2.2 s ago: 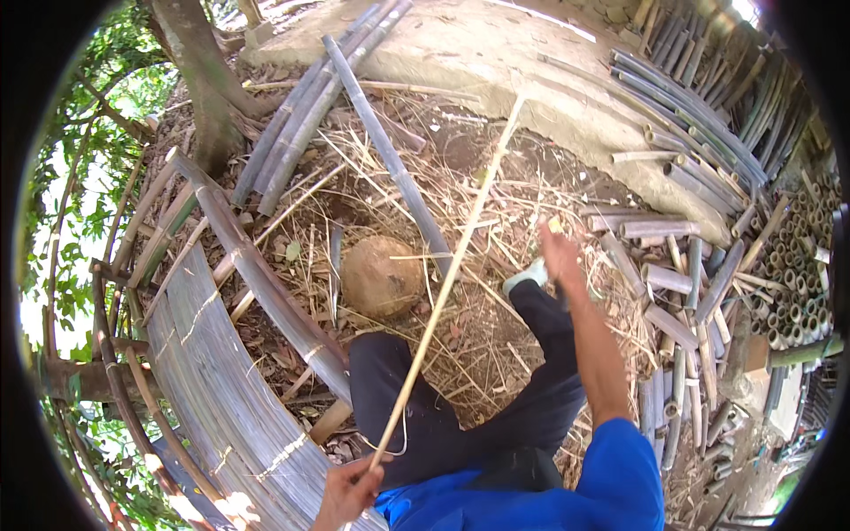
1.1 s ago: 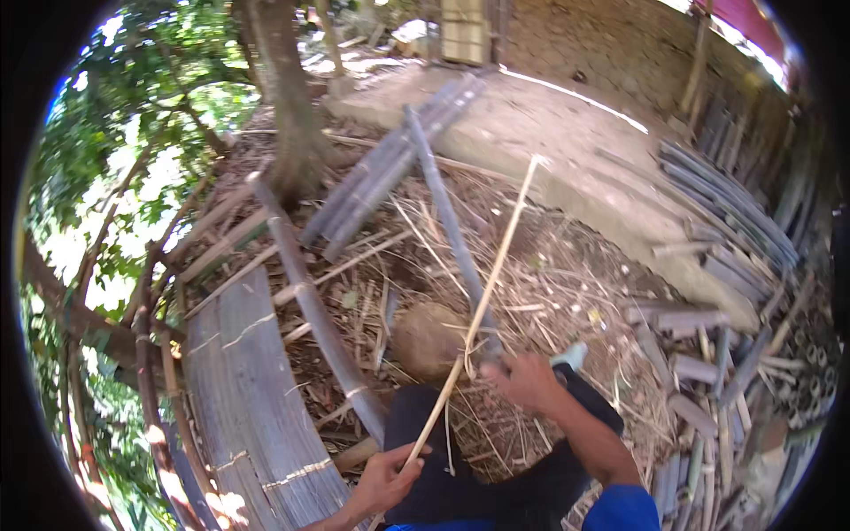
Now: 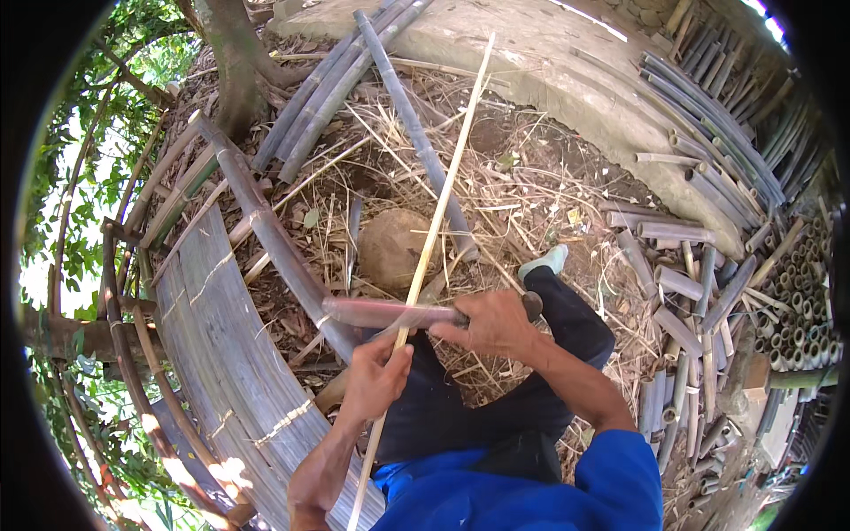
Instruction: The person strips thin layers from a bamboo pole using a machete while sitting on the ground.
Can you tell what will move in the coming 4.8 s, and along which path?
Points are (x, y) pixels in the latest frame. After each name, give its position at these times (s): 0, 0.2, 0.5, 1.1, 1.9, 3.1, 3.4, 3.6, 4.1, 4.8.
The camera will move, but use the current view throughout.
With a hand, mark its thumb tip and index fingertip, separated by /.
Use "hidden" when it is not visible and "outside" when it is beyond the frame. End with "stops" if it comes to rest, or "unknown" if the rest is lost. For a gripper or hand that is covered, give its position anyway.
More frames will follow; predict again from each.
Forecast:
long thin bamboo strip: (421, 269) (448, 274) (479, 275) (321, 302) (310, 356) (356, 317) (358, 307) (340, 313) stops
machete with dark handle: (418, 316) (485, 218) (552, 165) (463, 244) (410, 318) (425, 283) (435, 269) (439, 277) (399, 310) (435, 285)
left hand: (411, 350)/(416, 334) (413, 386)/(416, 369) (376, 460)/(373, 439) (182, 403)/(158, 372) (239, 449)/(275, 380) (253, 468)/(288, 405) (231, 433)/(266, 390) (196, 415)/(241, 380) (213, 422)/(260, 385) (184, 410)/(235, 393)
right hand: (444, 312)/(475, 302) (497, 230)/(517, 240) (552, 186)/(563, 216) (428, 239)/(426, 253) (442, 357)/(437, 326) (441, 298)/(448, 288) (455, 293)/(462, 284) (449, 297)/(458, 289) (405, 329)/(416, 322) (435, 302)/(442, 299)

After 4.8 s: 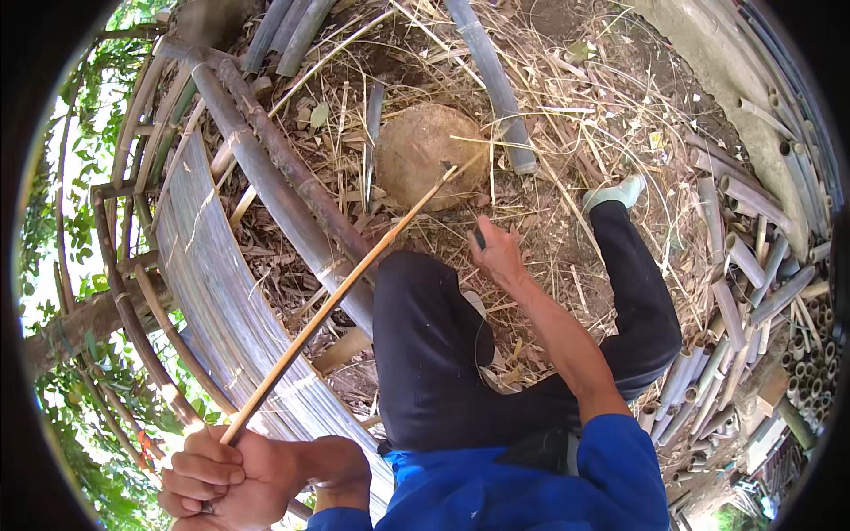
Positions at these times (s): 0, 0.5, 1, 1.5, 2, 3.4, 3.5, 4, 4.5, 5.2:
long thin bamboo strip: (316, 323) (298, 353) (316, 372) (320, 358) (310, 346) (310, 340) (309, 334) (298, 333) (294, 324) (199, 96)
machete with dark handle: (470, 212) (467, 218) (394, 269) (439, 238) (455, 218) (424, 242) (444, 202) (441, 215) (442, 216) (535, 149)
left hand: outside/(208, 511) outside/(217, 526) outside outside/(249, 525) outside/(232, 516) outside/(219, 514) outside/(217, 511) (186, 513)/(180, 483) (171, 502)/(179, 478) unknown
right hand: (468, 236)/(479, 232) (480, 253)/(491, 242) (428, 314)/(443, 309) (442, 287)/(455, 280) (472, 249)/(479, 243) (452, 265)/(460, 260) (472, 240)/(480, 235) (467, 248)/(474, 240) (475, 240)/(481, 234) (495, 233)/(526, 217)

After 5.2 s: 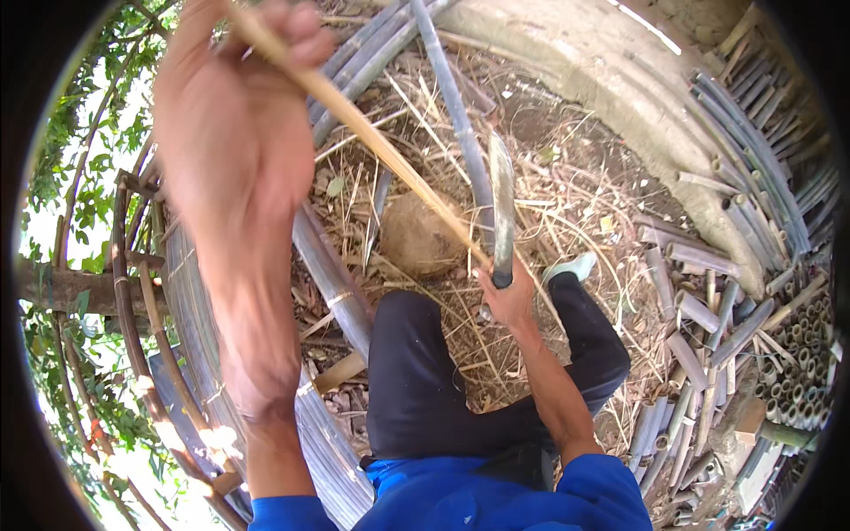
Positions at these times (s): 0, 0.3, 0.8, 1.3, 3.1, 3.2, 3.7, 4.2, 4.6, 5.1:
long thin bamboo strip: (365, 130) (473, 83) (487, 226) (460, 265) (442, 302) (463, 300) (511, 268) (546, 117) outside (309, 113)
machete with dark handle: (503, 219) (549, 248) (536, 294) (467, 290) (533, 235) (500, 252) (600, 150) (572, 125) (588, 4) (520, 207)
left hand: (198, 8)/outside (486, 236)/(470, 194) (458, 304)/(463, 309) (425, 328)/(443, 327) (394, 387)/(406, 390) (404, 383)/(418, 388) (392, 415)/(407, 413) (435, 264)/(457, 260) (420, 185)/(410, 123) (188, 127)/(177, 38)
right hand: (474, 277)/(496, 267) (483, 303)/(501, 300) (506, 328)/(510, 318) (484, 324)/(502, 324) (520, 250)/(519, 265) (490, 261)/(487, 272) (554, 186)/(550, 181) (498, 190)/(491, 164) (549, 58)/(554, 46) (575, 226)/(574, 199)

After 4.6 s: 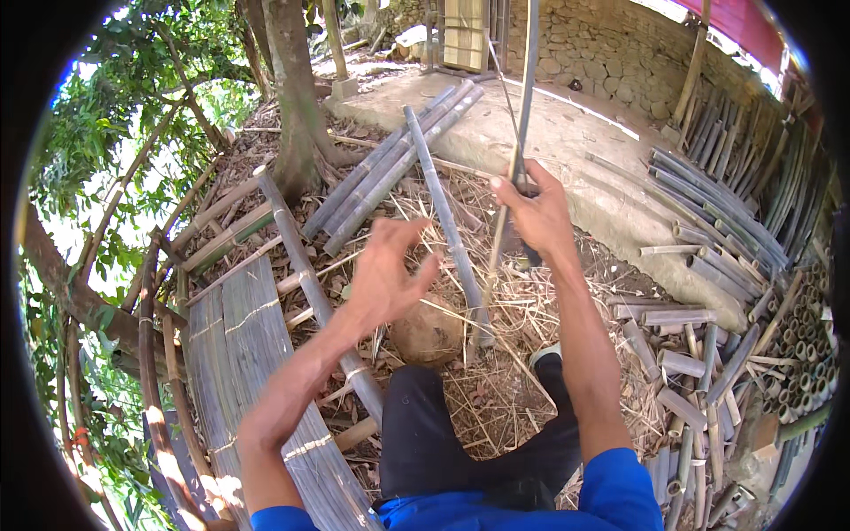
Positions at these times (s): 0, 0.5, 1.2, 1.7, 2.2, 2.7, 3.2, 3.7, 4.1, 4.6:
long thin bamboo strip: (525, 113) (353, 217) (428, 313) (465, 335) (468, 348) (483, 377) (461, 345) (493, 379) (464, 347) (463, 364)
machete with dark handle: (517, 146) (496, 286) (529, 304) (491, 306) (504, 301) (609, 294) (450, 380) (599, 263) (449, 380) (557, 263)
left hand: (433, 257)/(428, 224) (322, 201)/(325, 151) (408, 346)/(415, 346) (445, 374)/(457, 366) (435, 402)/(448, 402) (409, 492)/(409, 482) (437, 405)/(444, 402) (404, 487)/(409, 483) (415, 421)/(427, 416) (381, 466)/(394, 464)
right hand: (497, 184)/(502, 175) (538, 295)/(533, 275) (524, 331)/(530, 339) (489, 352)/(498, 355) (512, 324)/(520, 338) (602, 264)/(602, 292) (465, 395)/(485, 380) (601, 264)/(604, 285) (470, 389)/(493, 380) (560, 281)/(563, 300)

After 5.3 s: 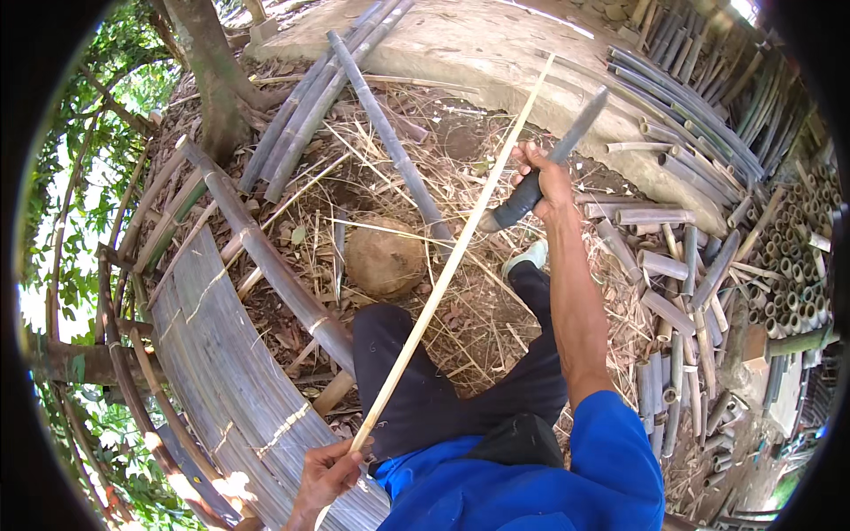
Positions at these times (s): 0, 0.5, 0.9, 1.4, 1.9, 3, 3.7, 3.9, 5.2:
long thin bamboo strip: (440, 288) (377, 284) (399, 272) (206, 299) hidden hidden (259, 365) (264, 371) (269, 345)
machete with dark handle: (555, 157) (518, 196) (495, 170) (502, 183) (504, 208) (508, 232) (493, 235) (493, 238) (488, 264)
left hand: (359, 455)/(369, 441) (331, 429)/(339, 416) (337, 431)/(342, 416) (196, 368)/(184, 348) unknown
right hand: (528, 140)/(519, 146) (479, 219)/(470, 224) (456, 179)/(451, 183) (461, 216)/(459, 230) (461, 244)/(463, 250) (482, 254)/(479, 258) (470, 258)/(470, 263) (471, 258)/(471, 263) (484, 270)/(470, 278)

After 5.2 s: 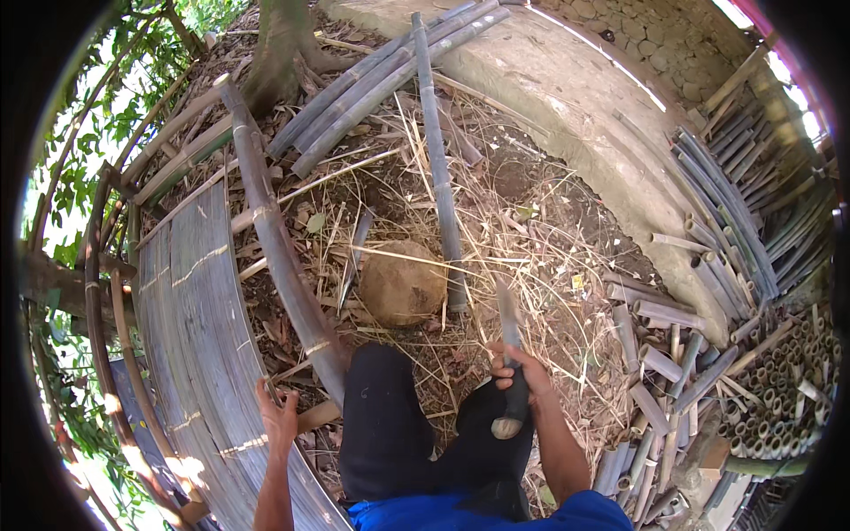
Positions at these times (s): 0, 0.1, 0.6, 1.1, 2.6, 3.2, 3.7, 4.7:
long thin bamboo strip: (256, 352) (256, 345) (272, 370) (272, 370) (272, 370) (269, 316) (241, 282) (240, 260)
machete with dark handle: (511, 339) (501, 342) (579, 355) (549, 339) (260, 282) (236, 319) stops
left hand: (291, 395)/(261, 377) (294, 399)/(263, 381) (362, 466)/(353, 457) (358, 520)/(361, 521) (347, 455)/(331, 453) (338, 418)/(319, 418) (300, 391)/(320, 398) (286, 345)/(307, 359)
right hand: (508, 348)/(489, 348) (501, 345)/(481, 346) (574, 358)/(566, 363) (520, 359)/(516, 326) (258, 314)/(269, 286) (242, 273)/(240, 242) (232, 213)/(239, 223) (227, 187)/(235, 189)

